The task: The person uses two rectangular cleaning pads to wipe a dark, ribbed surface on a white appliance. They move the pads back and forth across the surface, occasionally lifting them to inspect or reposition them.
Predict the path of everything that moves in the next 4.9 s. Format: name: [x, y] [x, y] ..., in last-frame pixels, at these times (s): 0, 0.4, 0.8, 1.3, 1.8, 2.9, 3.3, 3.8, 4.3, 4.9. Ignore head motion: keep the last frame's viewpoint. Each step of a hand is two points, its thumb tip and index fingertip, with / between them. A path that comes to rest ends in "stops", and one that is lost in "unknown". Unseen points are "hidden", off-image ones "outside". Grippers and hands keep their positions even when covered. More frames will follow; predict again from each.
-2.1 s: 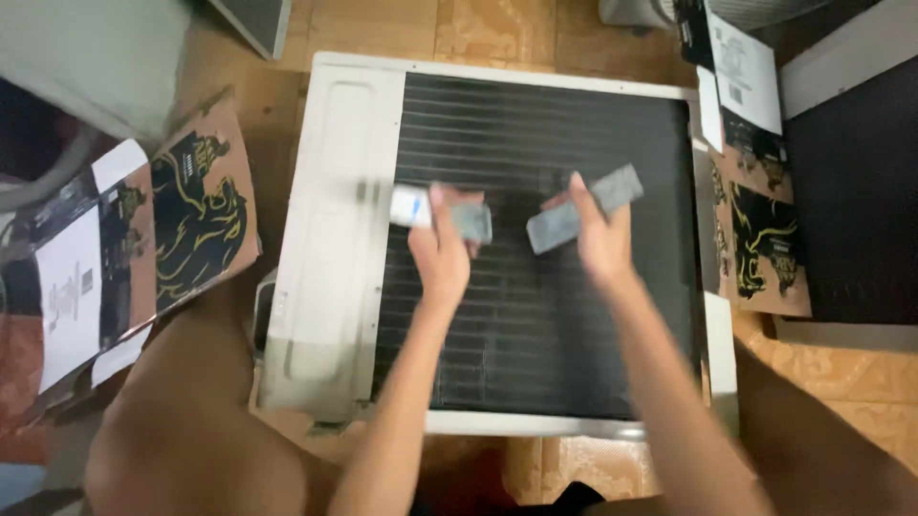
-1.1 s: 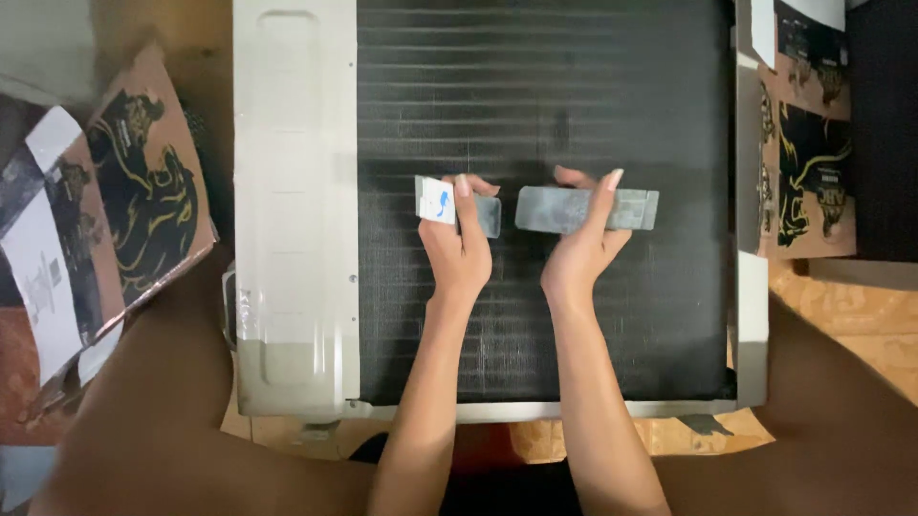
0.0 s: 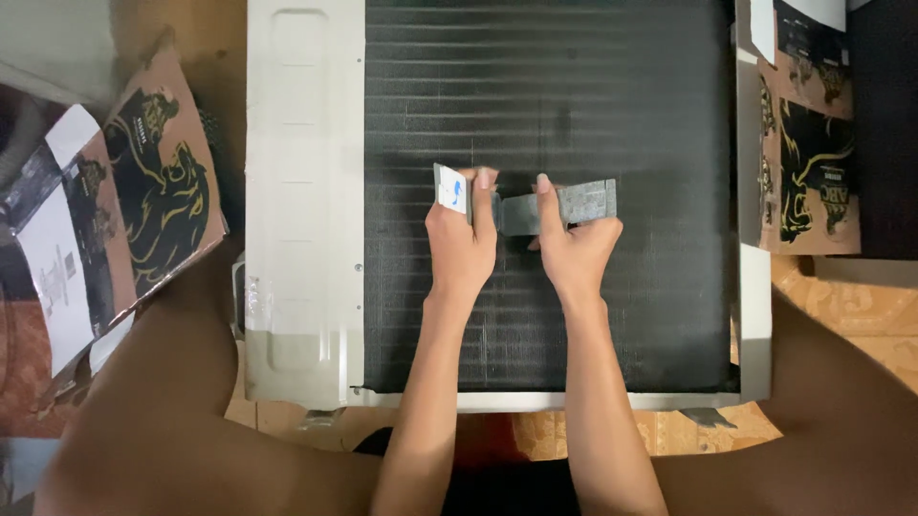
gray metal strip with white and blue label: [465, 201] [471, 200] [467, 198] [473, 195] [493, 195] [428, 167] [426, 124] [418, 131] [426, 133] [426, 132]
plain gray metal strip: [558, 206] [558, 206] [557, 205] [553, 200] [557, 194] [563, 170] [558, 145] [535, 122] [535, 122] [533, 129]
left hand: [486, 176]/[499, 181] [492, 185]/[492, 188] [494, 190]/[477, 227] [501, 182]/[480, 218] [515, 179]/[499, 218] [454, 166]/[432, 144] [454, 127]/[448, 157] [446, 132]/[433, 110] [450, 138]/[438, 118] [453, 133]/[439, 115]
right hand: [542, 174]/[531, 221] [533, 174]/[539, 229] [531, 178]/[543, 245] [523, 172]/[542, 243] [522, 173]/[534, 224] [531, 160]/[534, 159] [525, 135]/[530, 173] [506, 119]/[510, 158] [498, 118]/[508, 158] [497, 126]/[510, 165]

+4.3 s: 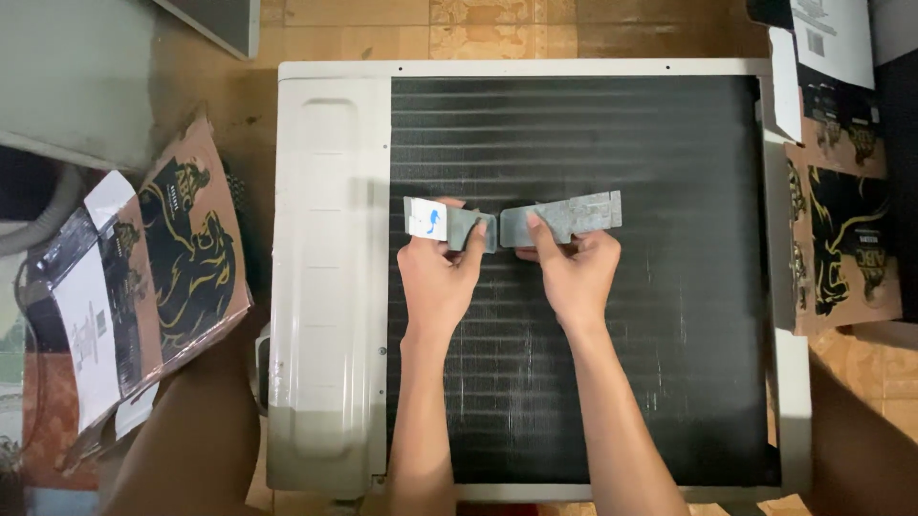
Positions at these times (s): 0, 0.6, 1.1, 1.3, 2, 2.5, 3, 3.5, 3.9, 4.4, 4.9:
right hand: [522, 213]/[534, 255] [521, 220]/[536, 263] [520, 219]/[542, 271] [521, 220]/[544, 275] [527, 223]/[548, 277] [528, 218]/[543, 269] [521, 218]/[540, 272] [525, 221]/[543, 279] [524, 208]/[543, 264] stops

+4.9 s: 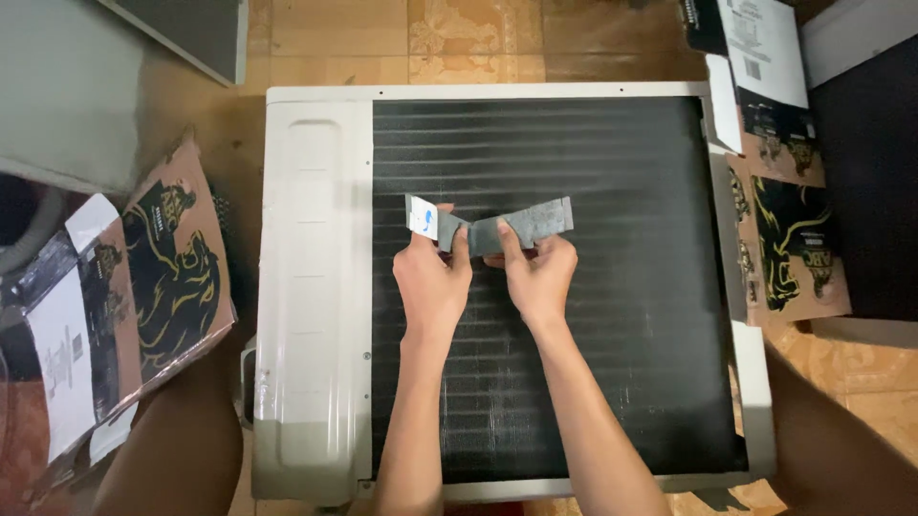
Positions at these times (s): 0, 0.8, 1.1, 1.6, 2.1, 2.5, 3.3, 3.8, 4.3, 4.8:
gray metal strip with white and blue label: [438, 225] [409, 226] [422, 229] [429, 234] [434, 234] [439, 232] [440, 239] stops
plain gray metal strip: [522, 226] [576, 217] [553, 225] [538, 235] [537, 240] stops
left hand: [460, 231]/[448, 211] [434, 225]/[422, 207] [445, 229]/[439, 210] [448, 232]/[444, 213] [453, 234]/[447, 214] [457, 235]/[453, 216] [460, 241]/[456, 221] [459, 242]/[456, 217] [460, 245]/[459, 222] [461, 247]/[461, 230]
right hand: [502, 223]/[517, 269] [554, 210]/[555, 223] [527, 220]/[535, 207] [505, 231]/[520, 220] [505, 236]/[517, 225] [502, 240]/[512, 230] [496, 227]/[505, 220] [501, 225]/[510, 219] [502, 222]/[511, 220] [506, 229]/[516, 225]

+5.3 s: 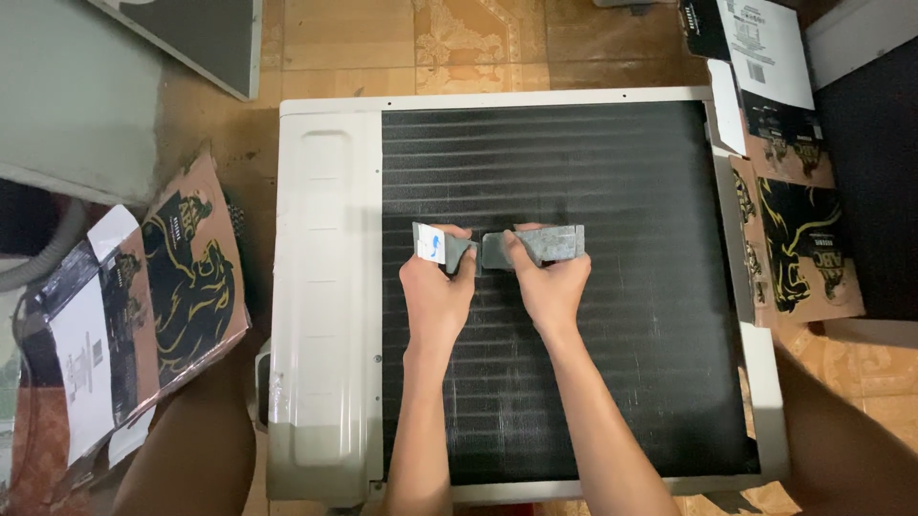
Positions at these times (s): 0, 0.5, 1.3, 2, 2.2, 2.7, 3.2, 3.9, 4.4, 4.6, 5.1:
gray metal strip with white and blue label: [446, 249] [446, 247] [446, 246] [451, 244] [451, 240] [452, 239] [450, 228] [457, 225] [460, 225] [464, 225] [427, 228]
plain gray metal strip: [534, 247] [533, 248] [533, 250] [534, 247] [534, 244] [536, 241] [533, 232] [531, 226] [530, 228] [530, 230] [587, 222]
left hand: [467, 251]/[467, 233] [468, 251]/[467, 237] [467, 250]/[468, 235] [470, 244]/[467, 226] [471, 241]/[466, 223] [471, 239]/[467, 220] [468, 226]/[456, 202] [474, 228]/[465, 205] [473, 226]/[467, 202] [479, 228]/[471, 203] [448, 216]/[439, 200]
right hand: [509, 238]/[519, 232] [510, 239]/[516, 235] [510, 243]/[512, 242] [511, 237]/[518, 236] [510, 236]/[518, 230] [511, 232]/[518, 225] [516, 223]/[519, 213] [501, 221]/[506, 211] [506, 221]/[506, 213] [509, 223]/[509, 216] [570, 210]/[576, 205]

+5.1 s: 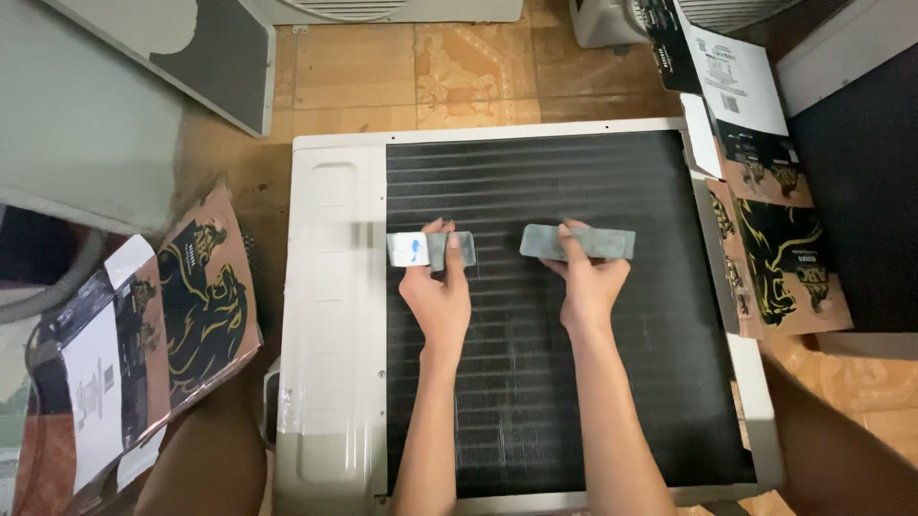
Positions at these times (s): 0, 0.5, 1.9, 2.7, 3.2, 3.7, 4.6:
gray metal strip with white and blue label: [430, 249] [420, 247] [438, 247] [433, 249] [442, 259] [464, 268] [469, 279]
plain gray metal strip: [578, 242] [574, 235] [542, 261] [599, 256] [577, 260] [563, 265] [540, 277]
left hand: [449, 238]/[441, 224] [455, 243]/[419, 224] [437, 234]/[455, 215] [412, 233]/[441, 228] [470, 246]/[469, 231] [459, 249]/[466, 207] [479, 248]/[466, 210]
right hand: [562, 232]/[568, 227] [542, 237]/[571, 219] [501, 250]/[502, 240] [585, 231]/[590, 201] [549, 232]/[548, 211] [551, 242]/[553, 205] [523, 246]/[525, 214]

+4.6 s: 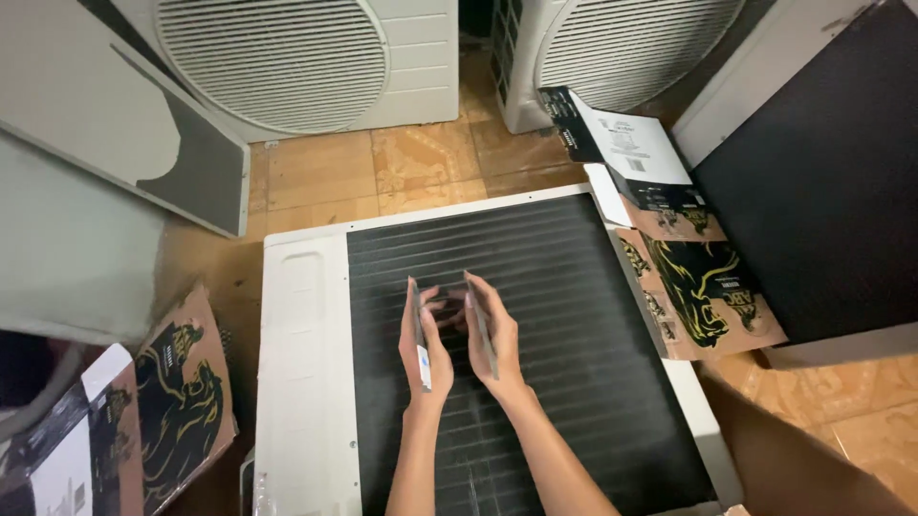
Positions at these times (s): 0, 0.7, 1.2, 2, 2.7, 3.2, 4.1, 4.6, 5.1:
gray metal strip with white and blue label: [420, 337] [426, 332] [433, 333] [418, 331] [419, 328] [399, 329] [409, 330] [437, 338] [437, 335]
plain gray metal strip: [482, 327] [493, 316] [493, 319] [488, 313] [523, 301] [548, 296] [522, 293] [516, 303] [515, 302]
left hand: [424, 308]/[412, 278] [436, 306]/[433, 283] [440, 308]/[439, 287] [429, 307]/[414, 279] [428, 302]/[420, 276] [402, 304]/[391, 281] [417, 312]/[406, 281] [465, 311]/[435, 288] [459, 308]/[423, 287]
right hand: [463, 302]/[462, 275] [470, 291]/[468, 275] [463, 291]/[453, 294] [472, 285]/[452, 283] [509, 282]/[513, 276] [528, 276]/[531, 270] [515, 290]/[523, 267] [499, 284]/[502, 257] [478, 302]/[511, 264]

